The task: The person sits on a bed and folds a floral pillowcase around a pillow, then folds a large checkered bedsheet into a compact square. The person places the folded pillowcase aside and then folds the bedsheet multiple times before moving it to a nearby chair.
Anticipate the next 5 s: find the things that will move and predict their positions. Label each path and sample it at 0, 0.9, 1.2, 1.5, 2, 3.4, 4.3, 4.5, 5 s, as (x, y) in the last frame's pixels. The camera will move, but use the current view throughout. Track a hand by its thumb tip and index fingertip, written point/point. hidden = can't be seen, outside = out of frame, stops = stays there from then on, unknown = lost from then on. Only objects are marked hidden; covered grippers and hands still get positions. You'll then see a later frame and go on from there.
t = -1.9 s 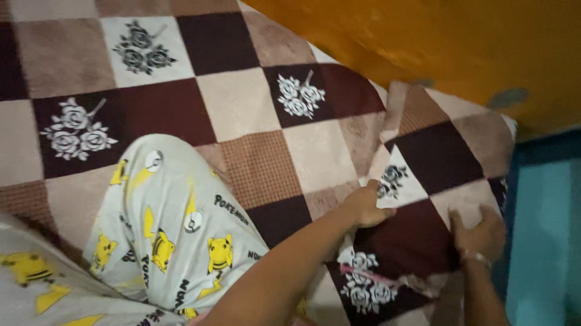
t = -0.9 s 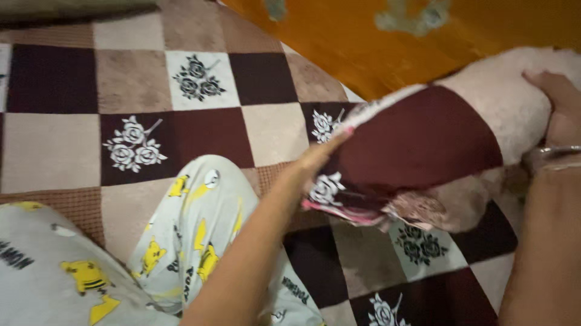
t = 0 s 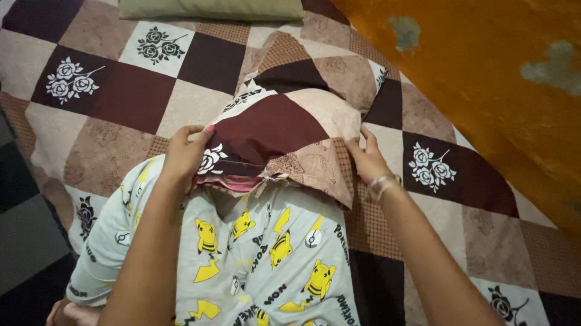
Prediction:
brown and maroon checkered pillowcase: (290, 122) (295, 116) (292, 119) (291, 124) (292, 131) (303, 131) (298, 128) (301, 128) (304, 130)
pink and blue floral pillow: (231, 183) (255, 170) (228, 179) (206, 186) (206, 196) (214, 205) (214, 205) hidden hidden
left hand: (211, 128)/(209, 130) (239, 167)/(237, 143) (256, 173)/(257, 160) (290, 185)/(285, 168) (284, 187)/(281, 178) (289, 195)/(295, 183) (278, 189)/(285, 180) (283, 187)/(285, 182) (287, 194)/(293, 187)
right hand: (346, 136)/(359, 125) (380, 151)/(371, 143) (340, 174)/(349, 158) (312, 191)/(317, 178) (302, 189)/(303, 179) (407, 225)/(411, 225) (297, 212)/(302, 202) (298, 202)/(296, 204) (389, 258)/(381, 263)

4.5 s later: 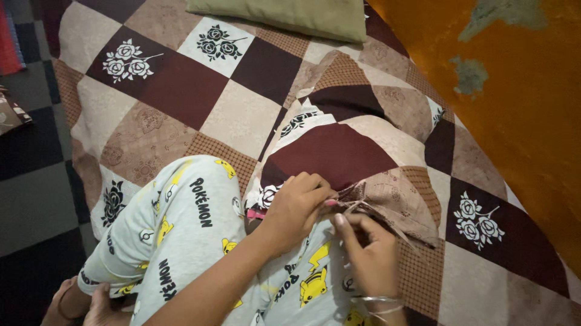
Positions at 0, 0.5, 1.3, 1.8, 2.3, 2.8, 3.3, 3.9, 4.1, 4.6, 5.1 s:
brown and maroon checkered pillowcase: (354, 145) (353, 147) (352, 143) (350, 145) (350, 144) (348, 143) (346, 142) (341, 142) (343, 144) (346, 143) (346, 149)
left hand: (329, 204)/(332, 199) (334, 212)/(340, 205) (329, 206)/(335, 194) (327, 204)/(337, 193) (322, 197)/(330, 190) (323, 196)/(328, 187) (321, 205)/(322, 197) (307, 191)/(303, 194) (311, 195)/(304, 197) (299, 166)/(297, 171) (254, 149)/(270, 156)
right hand: (339, 221)/(336, 222) (428, 295)/(418, 298) (346, 227)/(348, 209) (335, 217)/(345, 209) (331, 221)/(340, 204) (341, 218)/(343, 205) (332, 220)/(339, 207) (336, 223)/(346, 210) (329, 211)/(342, 197) (338, 230)/(346, 223) (324, 259)/(326, 249)

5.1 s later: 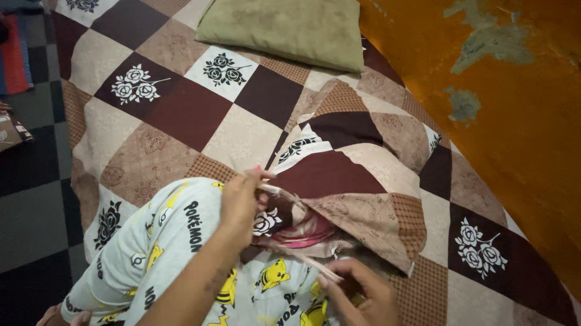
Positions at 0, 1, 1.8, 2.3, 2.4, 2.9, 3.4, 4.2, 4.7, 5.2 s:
brown and maroon checkered pillowcase: (347, 172) (348, 169) (345, 162) (343, 163) (344, 162) (343, 161) (343, 156) (347, 147) (350, 139) (344, 141)
pink and blue floral pillow: (304, 231) (269, 237) (343, 220) (308, 233) (309, 232) (300, 240) (361, 210) (366, 199) (335, 208) (314, 207)
left hand: (257, 170)/(273, 177) (353, 265)/(369, 245) (336, 209)/(326, 186) (387, 239)/(399, 214) (396, 238)/(407, 212) (401, 217)/(399, 206) (400, 231)/(403, 220) (407, 252)/(403, 240) (304, 203)/(305, 173) (273, 186)/(280, 175)
right hand: (325, 282)/(326, 272) (416, 230)/(420, 210) (410, 228)/(403, 213) (416, 198)/(401, 195) (416, 192)/(403, 189) (421, 207)/(410, 191) (397, 177)/(397, 169) (397, 171)/(396, 164) (359, 176)/(361, 169) (354, 218)/(337, 199)

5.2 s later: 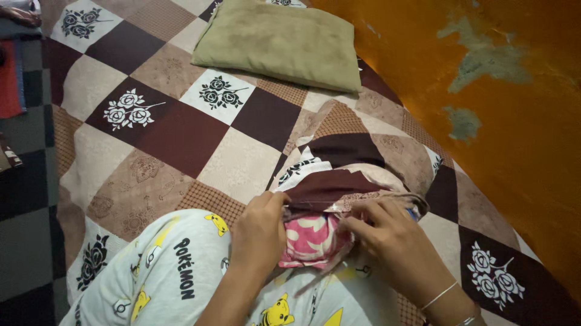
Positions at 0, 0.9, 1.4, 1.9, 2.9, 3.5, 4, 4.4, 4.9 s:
brown and maroon checkered pillowcase: (352, 165) (339, 164) (341, 160) (346, 165) (356, 159) (365, 167) (372, 170) (388, 176) (381, 171)
pink and blue floral pillow: (322, 237) (347, 229) (344, 225) (342, 232) (345, 229) (334, 241) (335, 245) (347, 254) (335, 247)
left hand: (278, 212)/(285, 200) (255, 219)/(259, 198) (271, 199)/(277, 191) (265, 195)/(268, 186) (284, 190)/(287, 192) (297, 168)/(309, 170) (283, 182)/(294, 197) (326, 238)/(317, 199) (408, 270)/(418, 235)
right hand: (365, 249)/(347, 228) (289, 247)/(292, 230) (290, 232)/(288, 196) (300, 226)/(292, 206) (307, 229)/(299, 204) (308, 297)/(308, 243) (273, 298)/(292, 243) (392, 239)/(409, 216) (421, 231)/(416, 226)

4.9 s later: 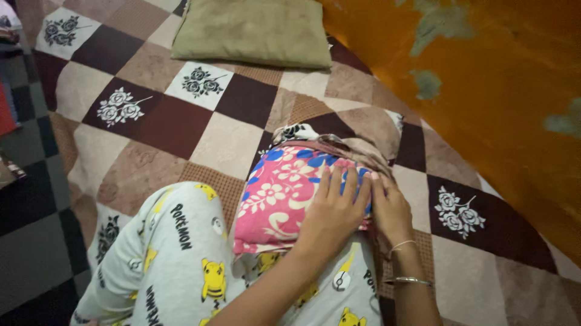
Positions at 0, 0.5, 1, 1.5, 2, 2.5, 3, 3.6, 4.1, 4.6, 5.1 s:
brown and maroon checkered pillowcase: (340, 134) (340, 132) (331, 133) (334, 133) (336, 137) (341, 137) (369, 159) (279, 98) (285, 100) (290, 96) (320, 109)
pink and blue floral pillow: (304, 199) (304, 198) (300, 205) (302, 205) (305, 206) (309, 207) (322, 154) (202, 140) (206, 141) (203, 140) (210, 139)
left hand: (357, 203)/(361, 173) (384, 190)/(379, 181) (350, 207)/(351, 187) (350, 214)/(350, 200) (351, 224)/(357, 202) (313, 224)/(313, 171) (294, 157)/(296, 129) (163, 114)/(177, 117) (202, 163)/(189, 169) (197, 163)/(181, 166) (194, 156)/(175, 147)
right hand: (376, 178)/(375, 178) (404, 169)/(374, 175) (381, 158)/(362, 161) (376, 158)/(359, 172) (378, 160)/(377, 156) (359, 211)/(356, 200) (358, 202)/(365, 188) (289, 165)/(305, 139) (313, 127)/(301, 141) (342, 103)/(331, 102) (344, 119)/(340, 116)

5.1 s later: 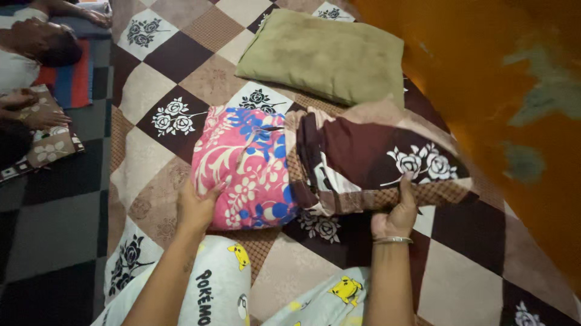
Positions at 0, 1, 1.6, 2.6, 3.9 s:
brown and maroon checkered pillowcase: (377, 158) (360, 173) (364, 171) (367, 179) (372, 177)
pink and blue floral pillow: (247, 168) (247, 171) (260, 177) (260, 180) (256, 172)
left hand: (225, 184)/(208, 168) (291, 201)/(292, 180) (273, 198)/(279, 185) (303, 216)/(314, 193) (296, 219)/(307, 190)
right hand: (404, 178)/(399, 171) (299, 223)/(324, 191) (366, 213)/(376, 193) (420, 224)/(410, 218) (440, 220)/(423, 222)

